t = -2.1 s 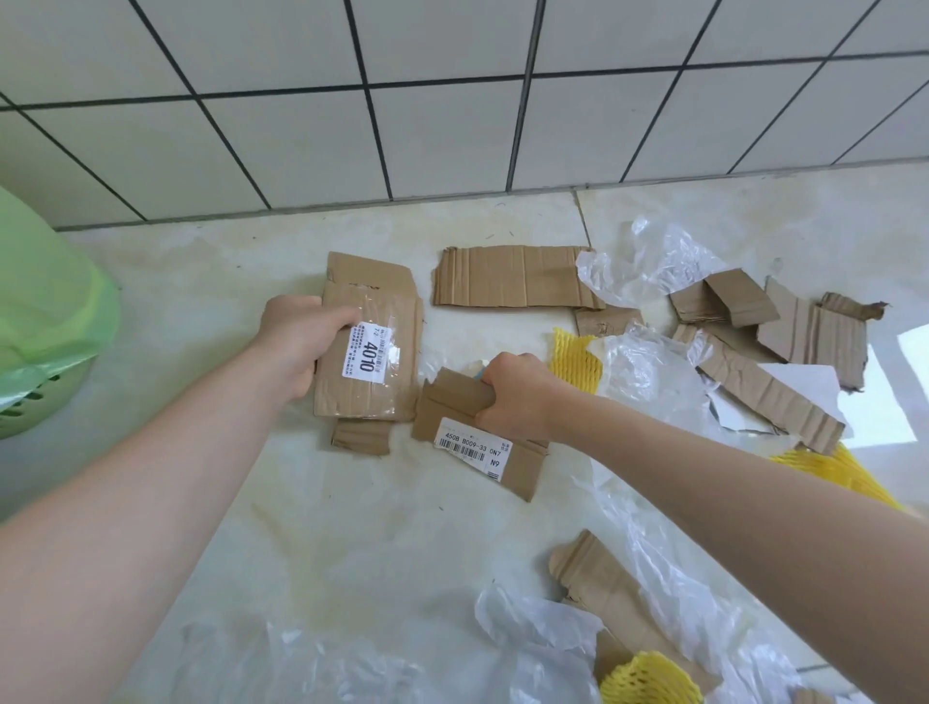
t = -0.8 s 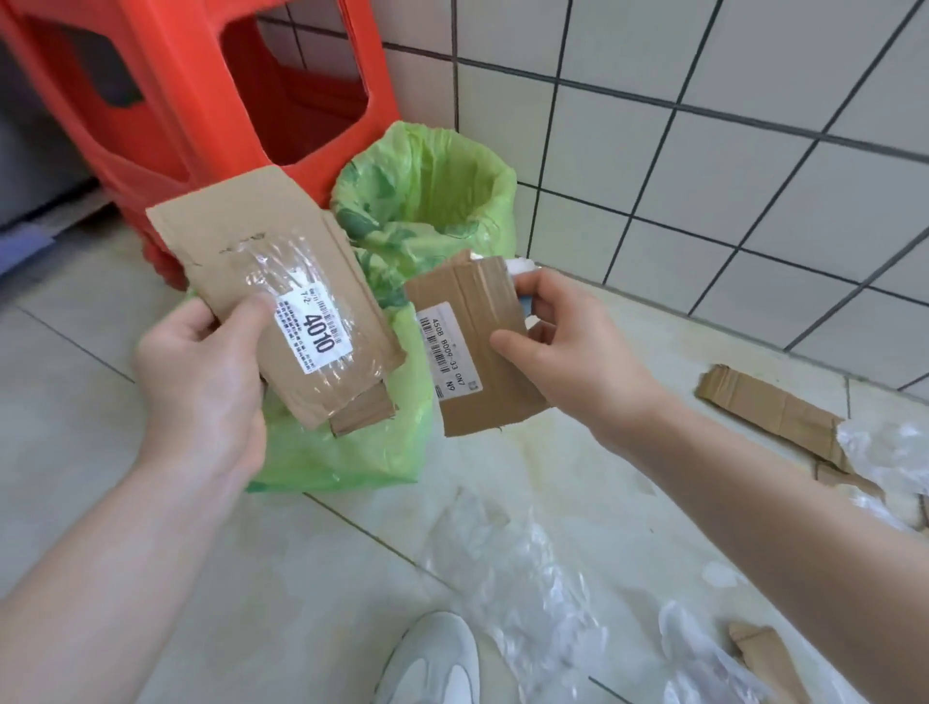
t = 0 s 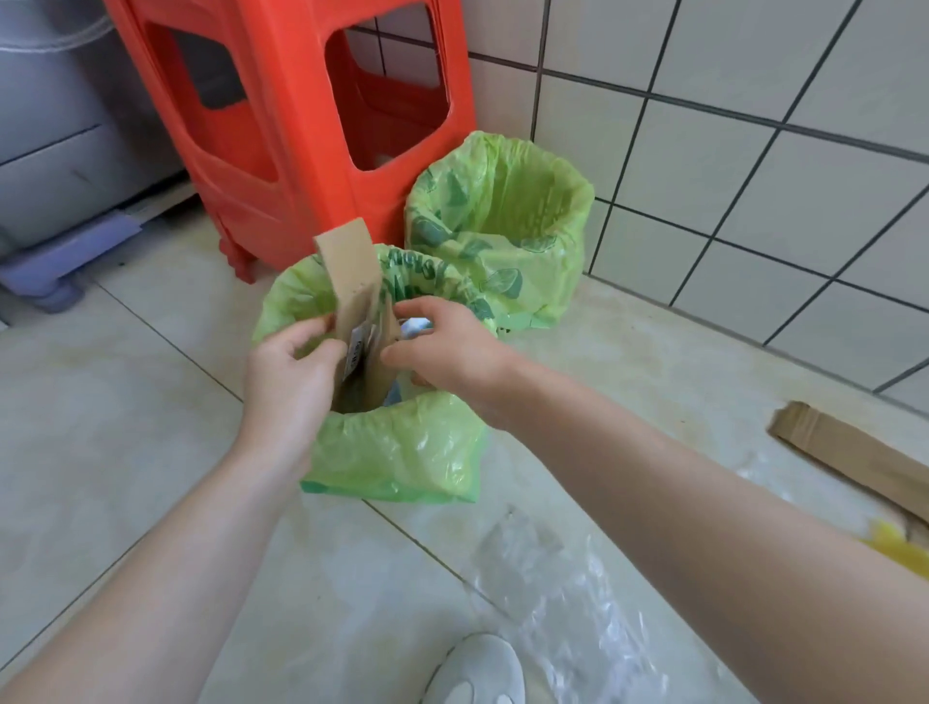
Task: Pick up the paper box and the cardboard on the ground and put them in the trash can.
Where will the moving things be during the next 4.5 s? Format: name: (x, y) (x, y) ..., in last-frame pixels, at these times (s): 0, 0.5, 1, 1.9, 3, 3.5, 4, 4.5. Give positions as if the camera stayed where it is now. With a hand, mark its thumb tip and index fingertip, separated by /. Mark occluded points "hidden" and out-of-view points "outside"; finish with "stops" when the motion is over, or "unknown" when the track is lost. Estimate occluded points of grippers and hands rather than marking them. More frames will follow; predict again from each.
flattened box with 4010 label: (353, 305) (358, 329) stops
rectangular cardboard strip: (856, 457) (856, 457) (856, 457) (864, 457) (799, 414) (842, 620) outside outside
left hand: (340, 339)/(339, 305) (488, 358)/(507, 332) (674, 511)/(688, 512) (808, 473)/(837, 453) (805, 467)/(785, 374) outside/(818, 591) outside outside
right hand: (388, 353)/(389, 315) (581, 366)/(559, 361) (822, 545)/(796, 540) (926, 556)/outside (918, 632)/(905, 616) outside outside outside

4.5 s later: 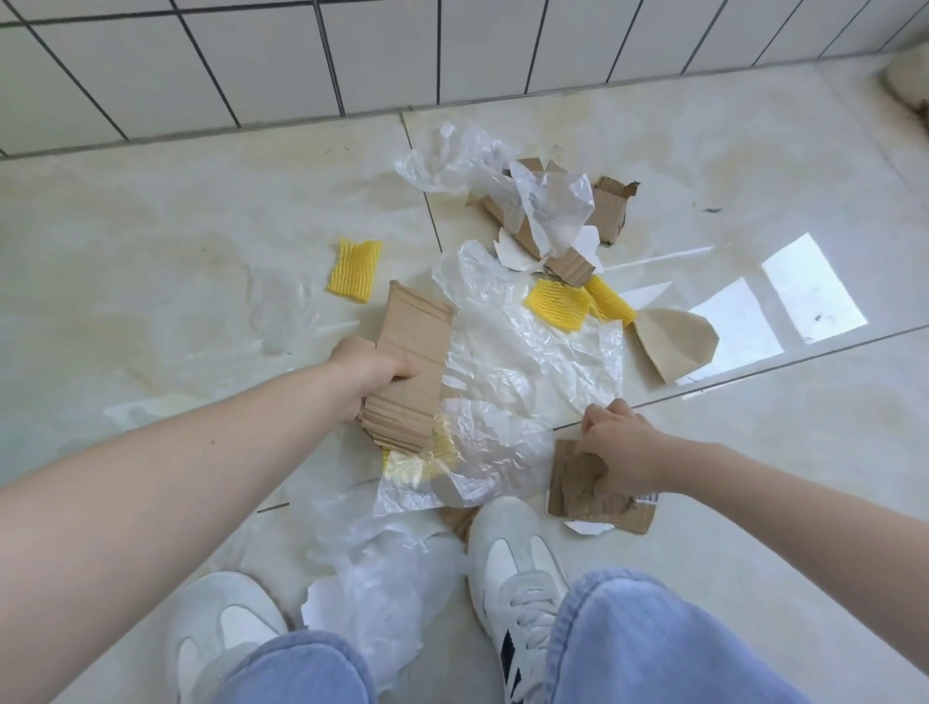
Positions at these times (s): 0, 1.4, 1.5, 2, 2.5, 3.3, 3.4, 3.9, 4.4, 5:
rectangular cardboard strip: (408, 366) (226, 244) (244, 253) (268, 293) (73, 306) outside outside hidden outside outside
small square cardboard piece: (595, 486) (567, 449) (567, 447) (506, 420) (317, 322) outside outside outside outside outside
creased cardboard strip: hidden (352, 318) (373, 318) (395, 325) (243, 307) outside outside outside hidden hidden
cardboard piece with white shipping label: (633, 511) (557, 404) (553, 402) (558, 441) (376, 383) outside outside outside outside outside
left hand: (422, 373)/(406, 366) (253, 251)/(239, 240) (267, 259)/(252, 245) (286, 290)/(260, 273) (136, 321)/(108, 290) outside outside outside outside outside
right hand: (595, 487)/(584, 476) (572, 461)/(563, 442) (569, 459)/(560, 439) (516, 423)/(518, 407) (344, 335)/(337, 324) outside outside outside outside outside

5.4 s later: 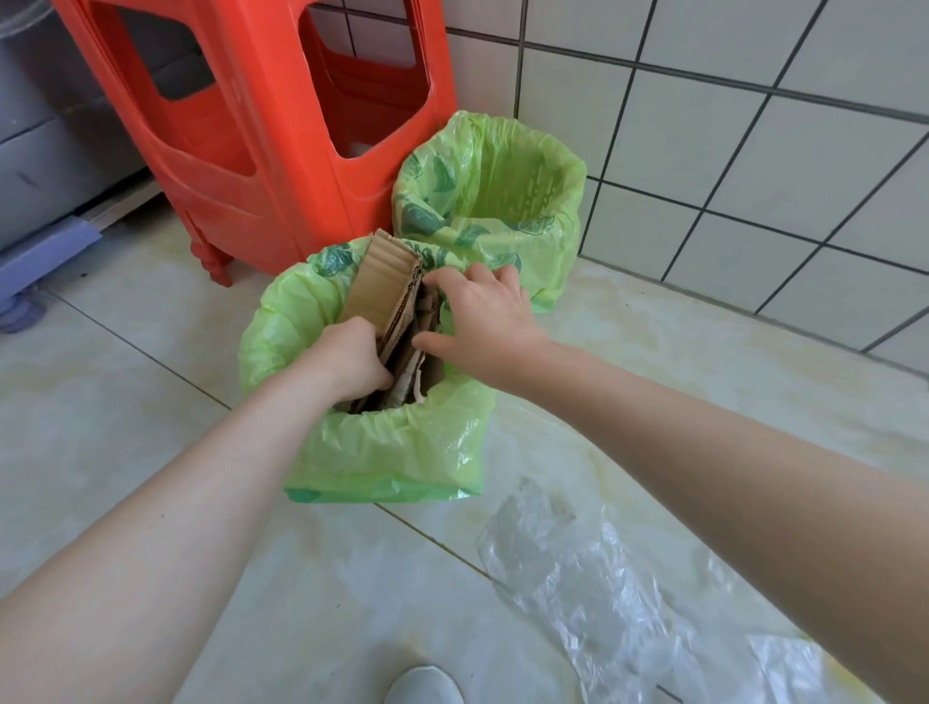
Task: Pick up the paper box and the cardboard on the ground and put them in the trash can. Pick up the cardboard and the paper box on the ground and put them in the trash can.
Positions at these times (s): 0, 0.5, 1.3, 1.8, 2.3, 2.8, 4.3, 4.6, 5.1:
rectangular cardboard strip: (379, 298) (392, 318) stops
long taped cardboard strip: outside outside outside outside outside outside outside (928, 495) outside
left hand: (390, 381)/(393, 364) (577, 322)/(594, 298) outside outside outside outside outside outside outside
right hand: (414, 331)/(430, 275) (651, 395)/(624, 378) outside outside outside outside outside outside outside

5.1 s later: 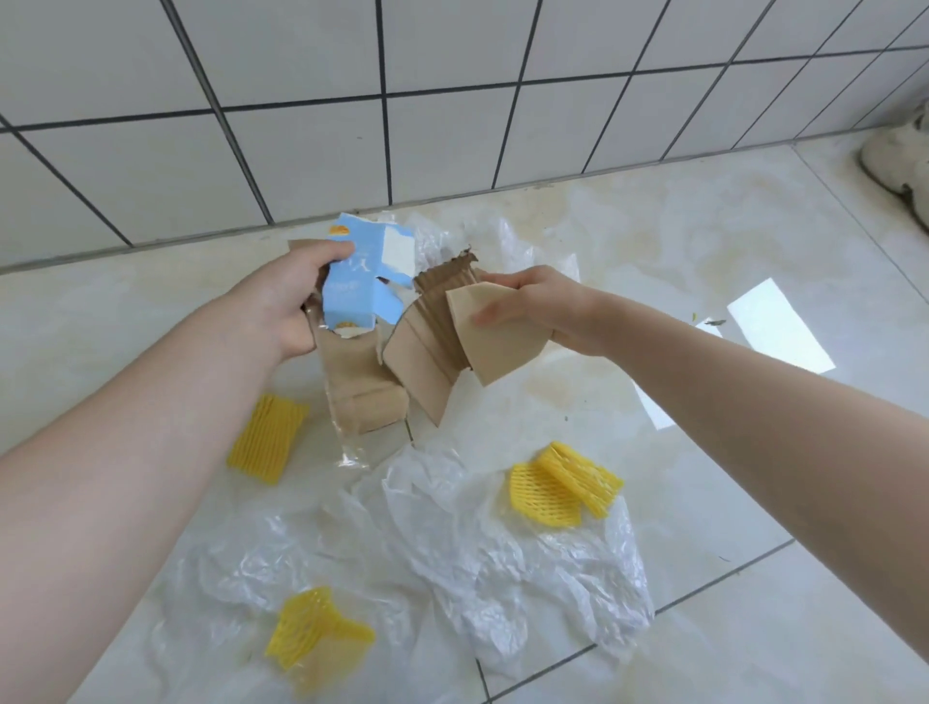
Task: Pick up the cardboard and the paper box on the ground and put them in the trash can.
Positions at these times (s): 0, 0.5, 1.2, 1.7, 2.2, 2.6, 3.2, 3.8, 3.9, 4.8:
tan paperboard piece: (496, 329) (524, 356) (548, 391) (544, 391) (541, 391) (524, 384) (451, 351) outside hidden hidden
long taped cardboard strip: (353, 363) (421, 327) (369, 361) (336, 368) (283, 403) (299, 441) (66, 430) hidden hidden hidden
flattened blue and white paper box: (366, 273) (471, 279) (428, 363) (415, 353) (375, 357) (380, 376) (226, 314) outside outside hidden
torn corrugated cardboard piece: (431, 341) (482, 392) (504, 421) (502, 421) (479, 418) (459, 403) (352, 347) outside outside hidden
small folded cardboard piece: hidden hidden (427, 307) (407, 292) (343, 307) (341, 328) hidden hidden hidden hidden
left hand: (354, 254)/(362, 264) (489, 255)/(464, 255) (445, 338)/(406, 334) (425, 326)/(391, 306) (377, 343)/(337, 338) (361, 367)/(329, 363) (144, 318)/(135, 312) unknown
right hand: (475, 324)/(468, 300) (498, 351)/(506, 348) (523, 387)/(515, 372) (523, 385)/(532, 381) (523, 380)/(531, 378) (509, 372)/(512, 372) (434, 330)/(441, 332) outside unknown

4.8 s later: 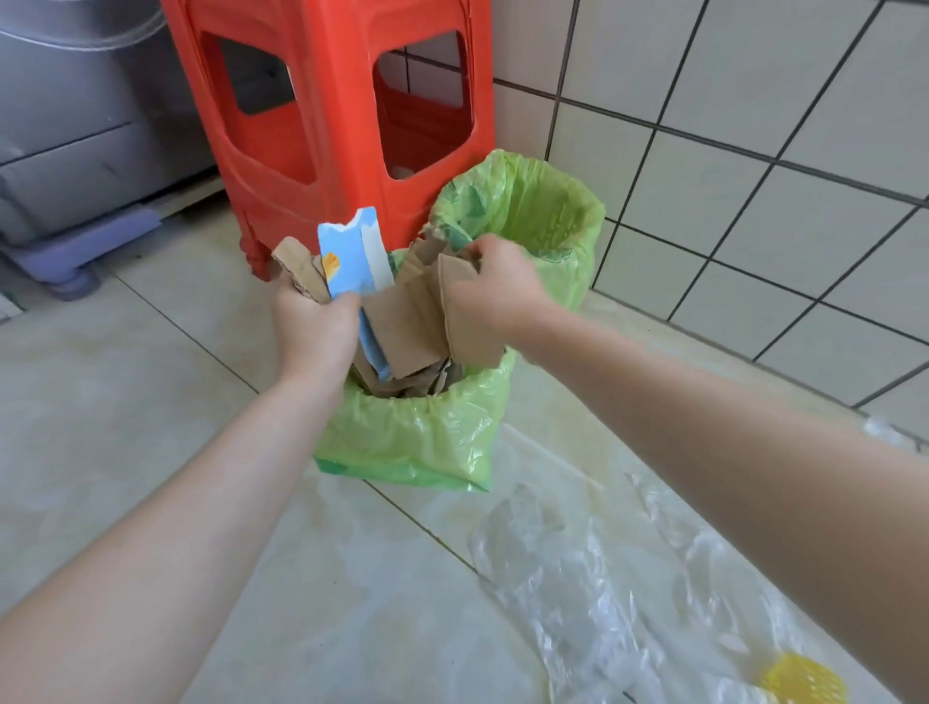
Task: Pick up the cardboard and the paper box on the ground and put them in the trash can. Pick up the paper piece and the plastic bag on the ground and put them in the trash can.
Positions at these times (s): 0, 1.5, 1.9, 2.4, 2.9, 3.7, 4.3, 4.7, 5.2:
tan paperboard piece: (470, 312) (430, 341) stops
torn corrugated cardboard piece: (408, 319) (439, 275) stops
torn white paper piece: hidden hidden outside outside outside outside outside outside (564, 393)
left hand: (348, 296)/(339, 273) (409, 340)/(413, 323) (533, 396)/(549, 369) outside outside outside (680, 694)/(676, 693) (752, 671)/(729, 669) (560, 382)/(548, 376)
right hand: (456, 275)/(455, 265) (487, 323)/(484, 322) (677, 494)/(656, 487) outside outside outside outside (822, 674)/(796, 677) (652, 669)/(644, 586)

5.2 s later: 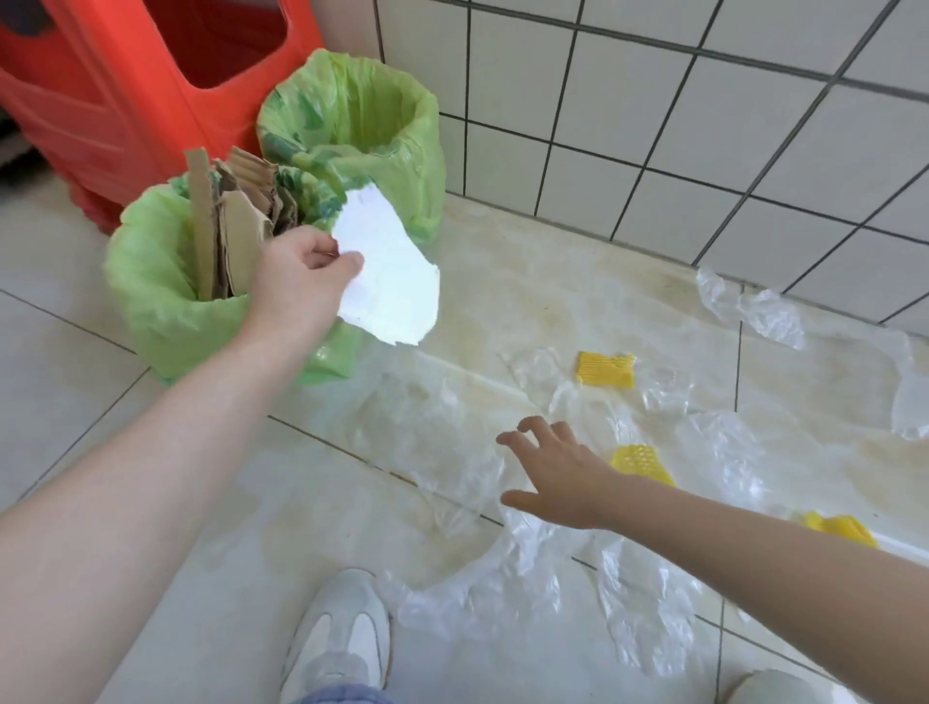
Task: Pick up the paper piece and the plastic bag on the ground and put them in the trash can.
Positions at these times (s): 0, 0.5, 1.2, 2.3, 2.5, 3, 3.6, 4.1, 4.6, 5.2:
torn white paper piece: (383, 269) (137, 186) (56, 156) (249, 227) (248, 240) (248, 240) (248, 240) (248, 240) (248, 240) hidden
clear plastic bag with handles: (479, 588) (479, 588) (479, 588) (479, 588) (479, 588) (502, 591) (500, 495) (448, 472) (467, 485) (571, 432)
crumpled clear plastic bag: (428, 433) (428, 433) (428, 433) (428, 433) (428, 433) (428, 433) (428, 433) (437, 400) (436, 423) (558, 415)
yellow foam net with clear plastic wrap: (640, 466) (640, 466) (640, 466) (640, 466) (640, 466) (642, 467) (644, 448) (625, 596) (617, 617) (665, 508)
left hand: (359, 249)/(348, 246) (95, 211)/(86, 216) (41, 200)/(30, 178) (252, 245)/(238, 219) (326, 286)/(334, 252) (476, 622)/(510, 560) (481, 491)/(498, 490) (464, 431)/(457, 429) (436, 477)/(445, 476) (555, 423)/(579, 389)
right hand: (503, 491)/(500, 433) (526, 500)/(509, 481) (507, 564)/(478, 492) (568, 459)/(529, 449) (584, 469)/(537, 455) (629, 482)/(649, 436) (649, 453)/(665, 455) (636, 598)/(632, 581) (647, 631)/(624, 598) (685, 512)/(671, 466)

